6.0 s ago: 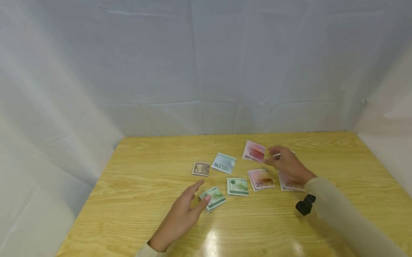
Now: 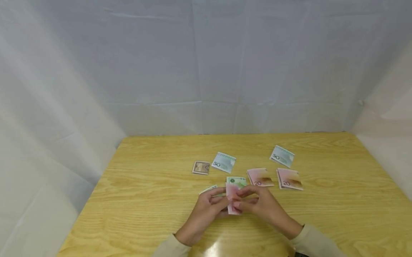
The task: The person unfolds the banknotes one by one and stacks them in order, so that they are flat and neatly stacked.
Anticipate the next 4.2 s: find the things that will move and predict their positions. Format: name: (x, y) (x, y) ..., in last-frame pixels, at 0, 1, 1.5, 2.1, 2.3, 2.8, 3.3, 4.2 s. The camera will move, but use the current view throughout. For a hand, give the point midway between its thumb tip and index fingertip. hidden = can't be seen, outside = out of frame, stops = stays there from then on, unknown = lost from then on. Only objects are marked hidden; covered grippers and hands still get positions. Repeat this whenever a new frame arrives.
pink 100 banknote: (234, 199) (232, 200) (236, 200) (241, 205) (240, 207) (242, 216) (242, 220) (242, 221)
left hand: (226, 191) (227, 193) (218, 194) (212, 200) (212, 203) (214, 213) (213, 219) (212, 214)
right hand: (229, 196) (225, 198) (241, 196) (253, 202) (256, 204) (255, 213) (255, 217) (253, 204)

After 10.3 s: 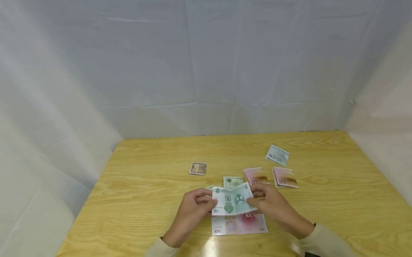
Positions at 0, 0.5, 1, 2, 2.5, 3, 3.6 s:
blue-green 50 banknote: (233, 199) (237, 206) (239, 216) stops
left hand: (211, 196) (208, 204) (211, 215) (209, 220) (213, 212) (209, 204) (208, 205)
right hand: (239, 195) (249, 202) (251, 213) (253, 214) (261, 187) (274, 163) (278, 156)

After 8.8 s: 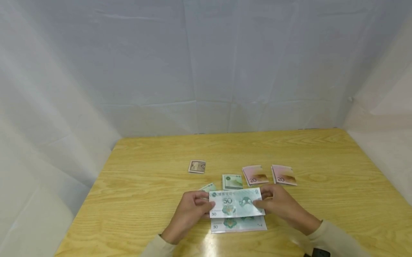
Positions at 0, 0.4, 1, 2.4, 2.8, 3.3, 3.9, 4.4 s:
blue-green 50 banknote: (236, 203) (238, 211) (238, 217) stops
left hand: (208, 198) (211, 208) (210, 215) (212, 208) (212, 204) stops
right hand: (251, 200) (251, 207) (250, 212) (281, 175) (281, 171) (278, 171) (282, 170) (279, 165)

